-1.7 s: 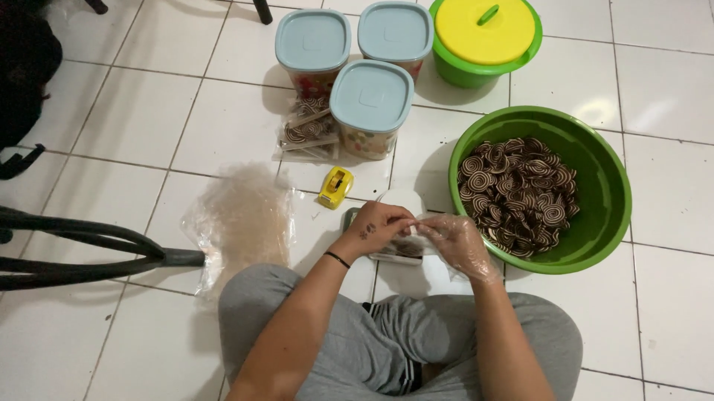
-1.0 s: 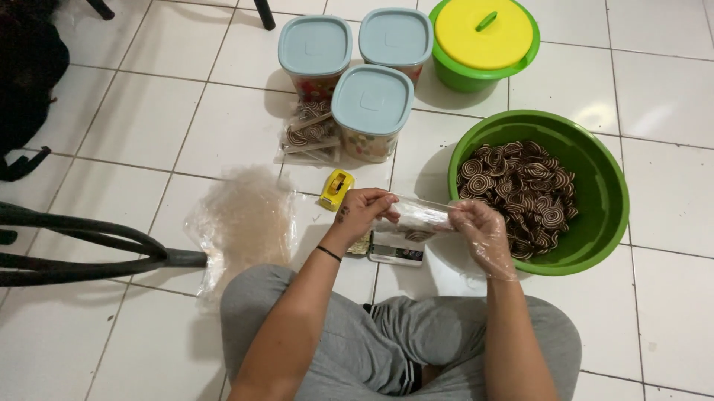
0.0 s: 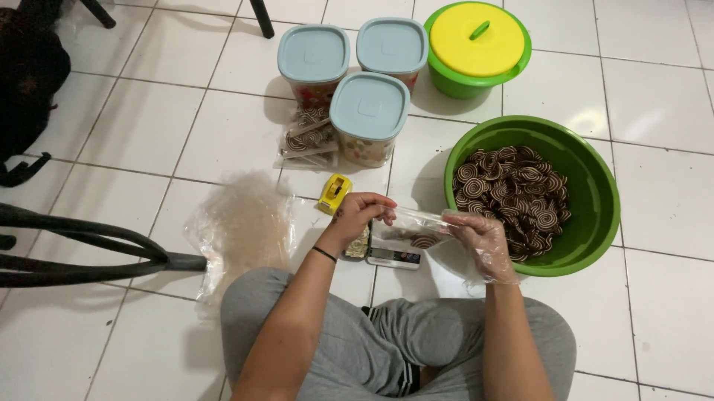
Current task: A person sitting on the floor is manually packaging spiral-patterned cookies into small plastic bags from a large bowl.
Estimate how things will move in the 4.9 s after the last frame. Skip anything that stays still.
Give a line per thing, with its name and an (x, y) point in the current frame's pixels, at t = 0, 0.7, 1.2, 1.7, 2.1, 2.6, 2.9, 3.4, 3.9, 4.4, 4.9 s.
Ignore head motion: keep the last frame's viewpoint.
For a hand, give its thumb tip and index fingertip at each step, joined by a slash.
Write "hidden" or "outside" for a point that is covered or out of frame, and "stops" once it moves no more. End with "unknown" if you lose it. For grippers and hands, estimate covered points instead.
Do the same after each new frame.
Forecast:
small clear plastic bag of spiral cookies: (416, 231) (411, 233) (412, 252) (411, 254) (419, 235) (413, 233) (413, 227) (413, 239) (410, 243) (415, 234) (414, 231)
left hand: (383, 209)/(394, 204) (389, 214)/(388, 209) (401, 239)/(403, 239) (399, 235)/(404, 238) (391, 211)/(396, 207) (383, 207)/(391, 202) (390, 211)/(393, 205) (396, 232)/(401, 229) (394, 222)/(397, 224) (387, 211)/(395, 205) (391, 216)/(395, 208)
right hand: (451, 228)/(449, 217) (440, 226)/(442, 218) (429, 241)/(428, 233) (429, 241)/(427, 237) (443, 224)/(443, 215) (447, 227)/(445, 215) (443, 222)/(447, 210) (431, 228)/(431, 223) (429, 228)/(430, 226) (447, 225)/(447, 212) (440, 224)/(444, 212)

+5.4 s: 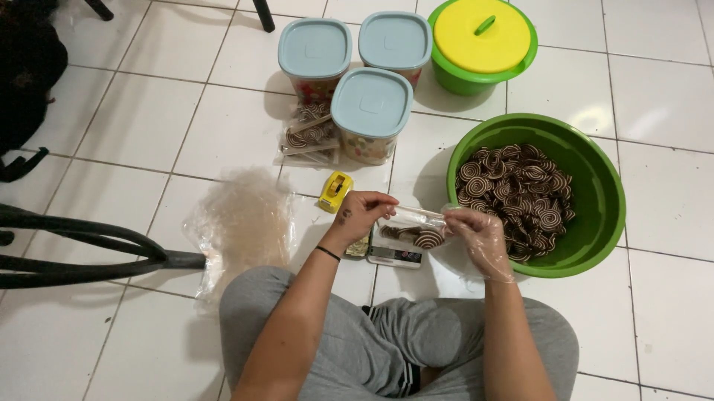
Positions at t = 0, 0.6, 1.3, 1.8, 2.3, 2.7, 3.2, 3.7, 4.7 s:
small clear plastic bag of spiral cookies: (415, 228) (413, 227) (412, 228) (406, 252) (405, 249) (401, 247) (411, 251) (406, 238) (355, 178)
left hand: (389, 208)/(395, 204) (392, 212)/(395, 200) (392, 212)/(395, 204) (404, 241)/(405, 241) (398, 235)/(397, 235) (388, 234)/(382, 228) (346, 220)/(341, 219) (334, 207)/(328, 205) (335, 200)/(336, 203)
right hand: (446, 222)/(444, 213) (443, 222)/(445, 213) (442, 224)/(446, 214) (412, 252)/(414, 245) (418, 249)/(415, 239) (414, 251)/(412, 242) (418, 251)/(416, 237) (410, 243)/(401, 237) (347, 190)/(347, 186)

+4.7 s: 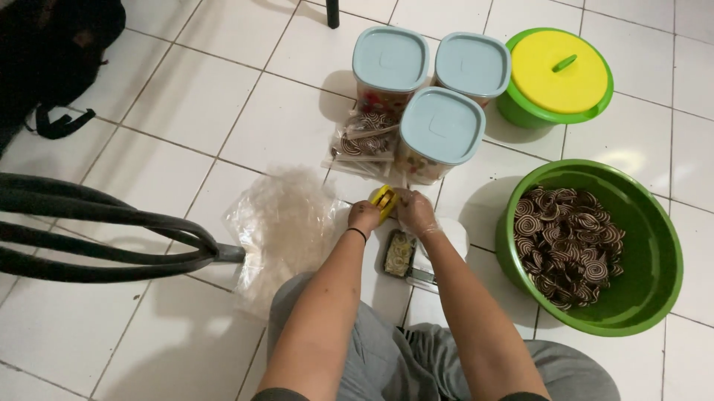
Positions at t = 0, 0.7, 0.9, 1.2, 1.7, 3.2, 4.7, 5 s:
left hand: (378, 207)/(376, 210) (376, 206)/(375, 211) (378, 205)/(374, 210) (382, 203)/(375, 211) (375, 207)/(374, 212) (368, 211)/(371, 214) (367, 219)/(363, 220) (369, 217)/(364, 218)
right hand: (397, 202)/(395, 197) (390, 202)/(385, 194) (386, 204)/(382, 193) (387, 203)/(382, 199) (384, 203)/(383, 203) (382, 200)/(382, 198) stops

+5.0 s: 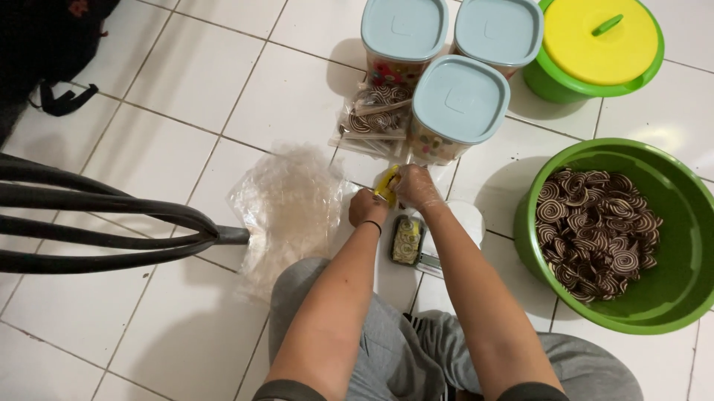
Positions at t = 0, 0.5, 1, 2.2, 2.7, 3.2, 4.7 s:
small clear plastic bag of spiral cookies: (416, 165) (435, 182) (486, 262) (494, 236) (491, 239) (491, 242) (484, 253)
yellow tape dispenser: (387, 185) (398, 172) (404, 190) stops
left hand: (379, 202)/(374, 202) (412, 163)/(409, 163) (468, 245)/(474, 215) (490, 232)/(481, 182) (484, 228)/(472, 189) (489, 230)/(460, 192) (480, 241)/(480, 242)
right hand: (392, 186)/(393, 179) (444, 192)/(443, 176) (496, 259)/(493, 248) (506, 237)/(510, 229) (504, 240)/(504, 230) (505, 244)/(504, 233) (499, 256)/(499, 247)

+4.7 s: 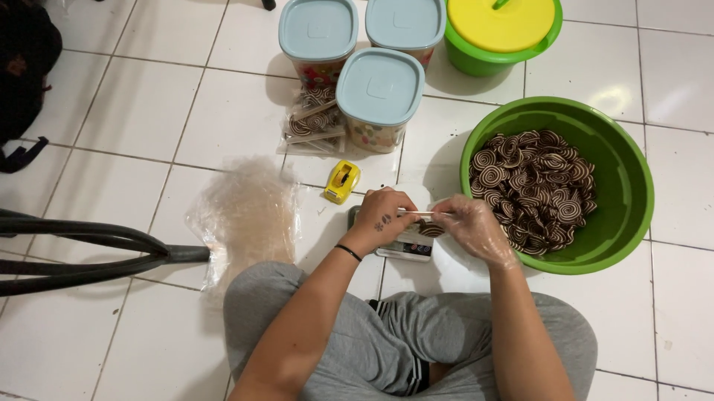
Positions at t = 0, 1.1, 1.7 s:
small clear plastic bag of spiral cookies: (421, 224) (408, 224) (405, 227)
left hand: (416, 214)/(417, 216) (396, 208)/(398, 210) (391, 203)/(395, 206)

